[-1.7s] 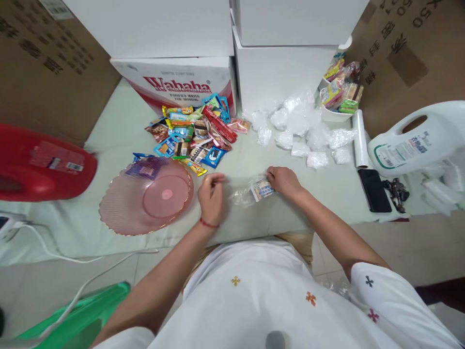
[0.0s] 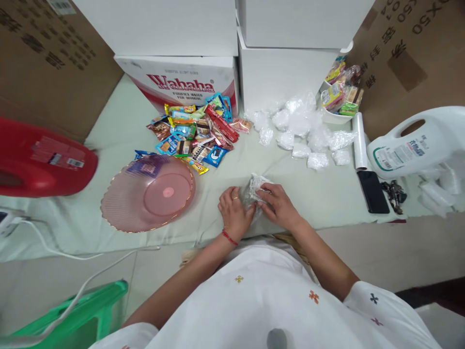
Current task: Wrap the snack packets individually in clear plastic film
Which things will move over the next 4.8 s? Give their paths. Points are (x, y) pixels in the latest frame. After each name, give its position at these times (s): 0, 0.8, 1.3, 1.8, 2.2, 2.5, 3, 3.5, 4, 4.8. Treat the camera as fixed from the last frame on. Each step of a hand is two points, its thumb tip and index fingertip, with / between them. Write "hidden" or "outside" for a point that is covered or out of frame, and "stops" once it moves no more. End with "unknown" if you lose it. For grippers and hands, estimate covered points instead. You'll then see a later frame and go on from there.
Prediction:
small snack packet in clear film: (256, 189) (256, 186) (261, 190) (278, 188) (331, 153) (373, 89) (355, 89) stops
pink translucent scalloped bowl: (149, 194) (149, 194) (149, 194) (149, 194) (149, 194) (149, 194) (149, 194) (149, 194) (197, 193) (225, 198)
bunch of crumpled plastic film bundles: (306, 132) (306, 132) (306, 132) (306, 132) (306, 132) (306, 132) (306, 132) (306, 132) (306, 132) (287, 128)
left hand: (252, 202)/(243, 190) (247, 192)/(245, 177) (260, 188)/(253, 181) (284, 213)/(295, 216) (231, 207)/(236, 202) (226, 210)/(231, 206) (227, 209)/(231, 207) (215, 211)/(220, 205) (209, 217)/(209, 219) (228, 232)/(233, 236)
right hand: (259, 204)/(252, 191) (259, 189)/(259, 195) (267, 187)/(268, 177) (288, 186)/(283, 188) (337, 148)/(342, 148) (375, 86)/(372, 84) (374, 104)/(365, 107) (319, 193)/(315, 193) (282, 178)/(276, 178) (299, 122)/(308, 120)

